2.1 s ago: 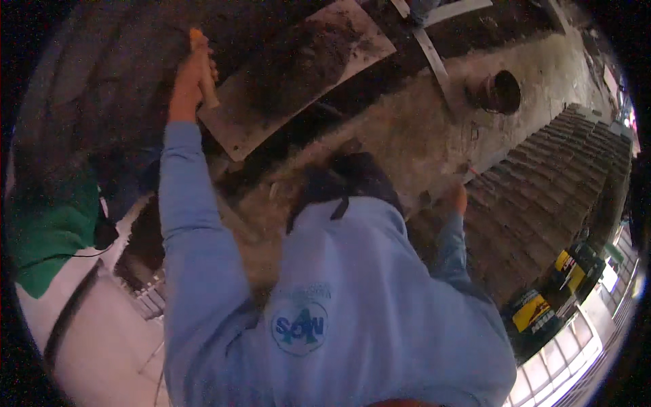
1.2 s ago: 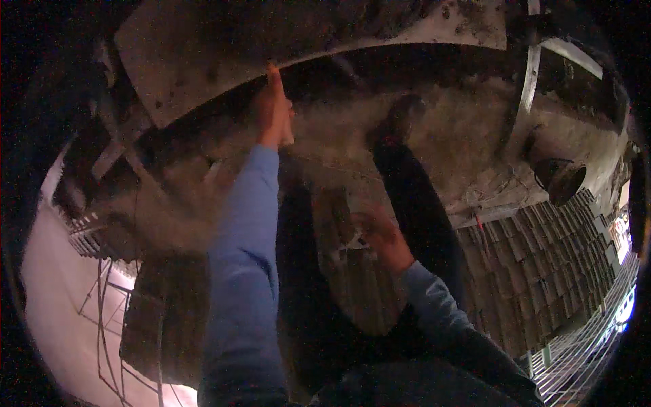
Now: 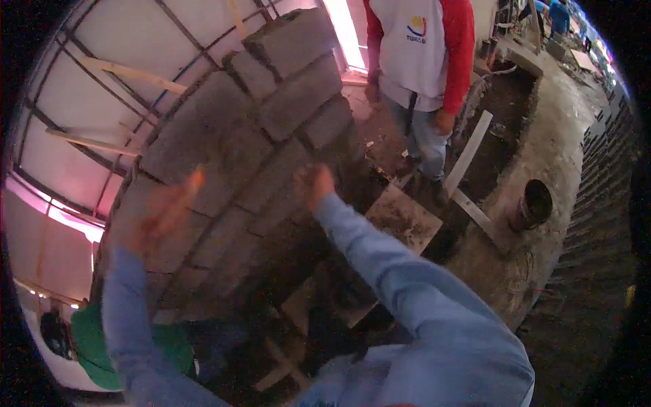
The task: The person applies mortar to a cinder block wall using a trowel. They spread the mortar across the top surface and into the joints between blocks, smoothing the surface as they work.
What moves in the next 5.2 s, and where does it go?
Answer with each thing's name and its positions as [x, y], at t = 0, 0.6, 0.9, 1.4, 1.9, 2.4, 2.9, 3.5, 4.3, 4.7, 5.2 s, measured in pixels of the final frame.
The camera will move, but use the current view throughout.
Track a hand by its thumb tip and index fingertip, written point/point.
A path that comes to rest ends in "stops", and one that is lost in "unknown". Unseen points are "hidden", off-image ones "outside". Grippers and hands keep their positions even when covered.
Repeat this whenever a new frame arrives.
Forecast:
steel trowel with wooden handle and orange collar: [199, 173] [222, 37] [240, 28] [247, 23] [240, 29] [225, 37] [230, 39] [225, 33] [239, 35] [229, 33] [254, 29]
left hand: [188, 190]/[183, 210] [217, 39]/[215, 51] [236, 30]/[223, 41] [236, 32]/[225, 32] [238, 31]/[225, 37] [219, 46]/[212, 46] [230, 48]/[225, 46] [226, 42]/[219, 52] [236, 38]/[240, 46] [226, 40]/[229, 46] [245, 39]/[246, 45]
right hand: [315, 168]/[306, 169] [307, 163]/[303, 161] [345, 246]/[342, 243] [361, 283]/[360, 281] [369, 302]/[366, 299] [375, 320]/[372, 320] [362, 321]/[366, 320] [363, 332]/[364, 333] [362, 329]/[367, 333] [389, 230]/[394, 227] [313, 61]/[337, 39]

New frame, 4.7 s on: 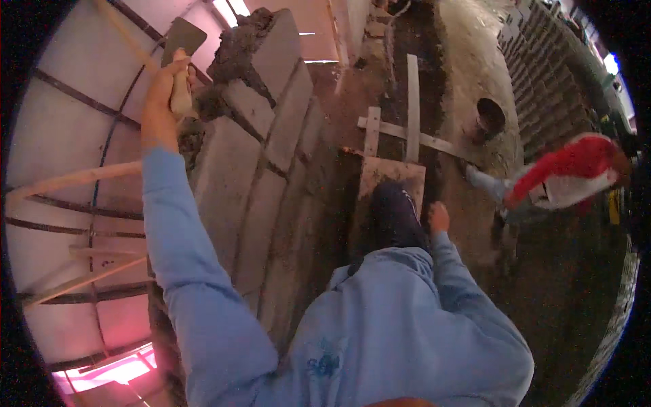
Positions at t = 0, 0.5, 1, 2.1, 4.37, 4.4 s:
steel trowel with wooden handle and orange collar: [180, 53] [197, 43] [212, 14] [215, 11] [183, 48] [184, 50]
left hand: [180, 67]/[185, 77] [196, 59]/[196, 69] [217, 25]/[211, 38] [225, 22]/[220, 34] [160, 85]/[157, 76] [161, 84]/[158, 75]
right hand: [422, 209]/[424, 203] [279, 65]/[297, 30] [277, 59]/[294, 24] stops

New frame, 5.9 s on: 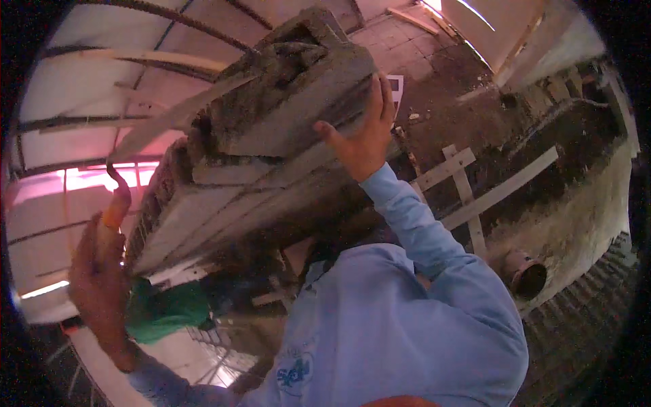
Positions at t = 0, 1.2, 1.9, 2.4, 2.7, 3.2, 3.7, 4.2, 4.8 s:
steel trowel with wooden handle and orange collar: [118, 163] [175, 203] [202, 160] [188, 172] [188, 152] [190, 148] [189, 189] [166, 165] [168, 146]
left hand: [116, 237]/[97, 218] [172, 275]/[152, 258] [201, 243]/[187, 199] [173, 246]/[166, 215] [179, 247]/[165, 210] [176, 247]/[162, 208] [164, 263]/[159, 227] [147, 249]/[144, 212] [152, 189]/[166, 174]
right hand: [321, 125]/[379, 75] [339, 121]/[388, 68] [352, 116]/[388, 72] [352, 114]/[387, 68] [353, 114]/[392, 69] [350, 112]/[390, 66] [350, 113]/[393, 67] [349, 117]/[390, 68] [364, 108]/[407, 66]

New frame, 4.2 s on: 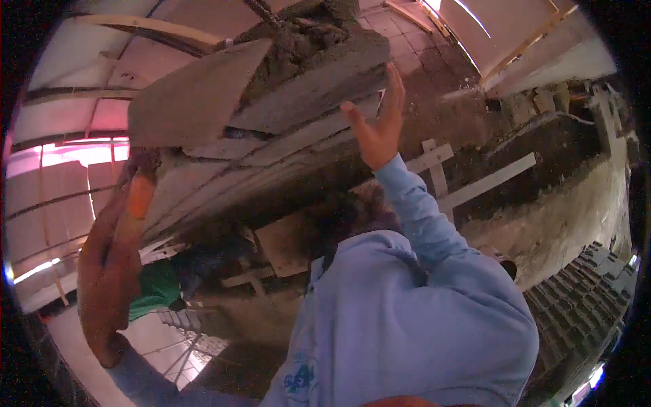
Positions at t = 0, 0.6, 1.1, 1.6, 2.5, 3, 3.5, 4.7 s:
steel trowel with wooden handle and orange collar: [155, 140] [161, 122] [169, 108] [169, 130] [197, 112] [171, 129] [197, 136] [159, 110]
left hand: [132, 230]/[129, 190] [143, 167]/[155, 150] [142, 185]/[157, 156] [146, 197]/[155, 170] [193, 216]/[185, 180] [167, 219]/[156, 187] [170, 234]/[159, 194] [140, 194]/[133, 171]
right hand: [341, 107]/[388, 65] [356, 99]/[405, 66] [348, 103]/[395, 66] [346, 103]/[388, 65] [334, 92]/[377, 60] [347, 92]/[386, 60] [339, 94]/[379, 62] [290, 155]/[281, 156]

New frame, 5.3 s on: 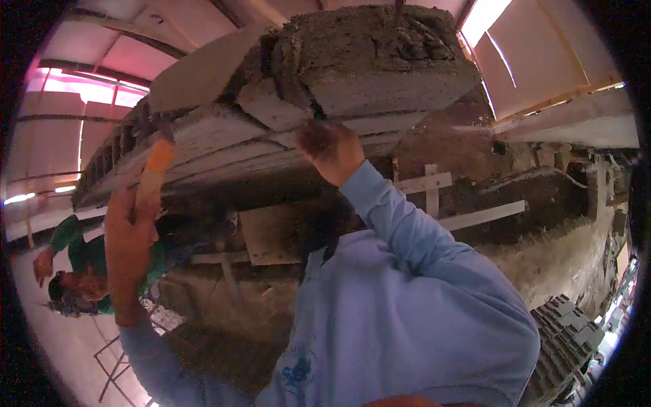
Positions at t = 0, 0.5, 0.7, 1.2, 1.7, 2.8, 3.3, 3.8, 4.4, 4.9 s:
steel trowel with wooden handle and orange collar: [171, 110] [202, 158] [180, 148] [108, 95] [157, 77] [225, 10] [212, 66] [246, 60] [151, 57] [132, 191]
left hand: [151, 209]/[142, 189] [165, 255]/[158, 230] [134, 237]/[125, 212] [58, 203]/[57, 178] [95, 197]/[96, 156] [184, 94]/[179, 65] [142, 183]/[143, 129] [177, 150]/[176, 101] [101, 171]/[94, 134] [134, 258]/[117, 235]
right hand: [309, 143]/[302, 132] [325, 148]/[310, 146] [335, 145]/[318, 145] [332, 142]/[317, 143] [313, 146]/[311, 139] [330, 154]/[324, 147] [357, 145]/[347, 138] [346, 148]/[339, 141] [352, 153]/[349, 138] [355, 145]/[339, 145]

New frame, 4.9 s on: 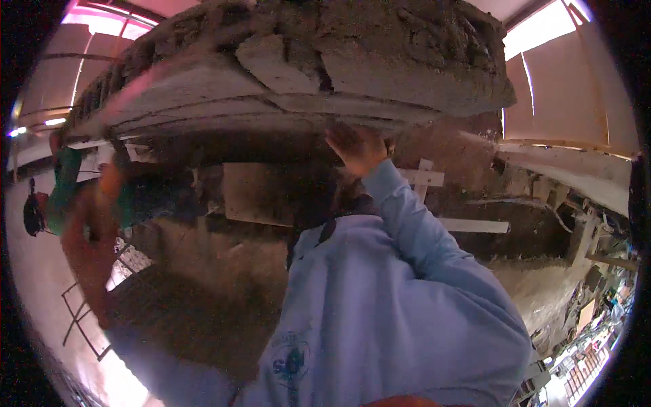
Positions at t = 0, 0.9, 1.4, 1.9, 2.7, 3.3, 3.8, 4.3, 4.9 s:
steel trowel with wooden handle and orange collar: [117, 137] [238, 212] [309, 257] [328, 246] [342, 220] [357, 213] [339, 211] [342, 220] [337, 211]
left hand: [110, 210]/[96, 184] [242, 239]/[237, 238] [324, 266]/[320, 266] [348, 246]/[338, 243] [356, 217]/[345, 220] [372, 205]/[368, 209] [352, 211]/[346, 211] [354, 217]/[352, 219] [351, 208]/[340, 212]
right hand: [361, 126]/[344, 122] [434, 200]/[433, 198] [403, 162]/[397, 154] [353, 187]/[354, 185] [347, 204]/[350, 200] [350, 201]/[353, 197] [352, 203]/[354, 201] [360, 202]/[362, 198] [361, 200]/[362, 196]

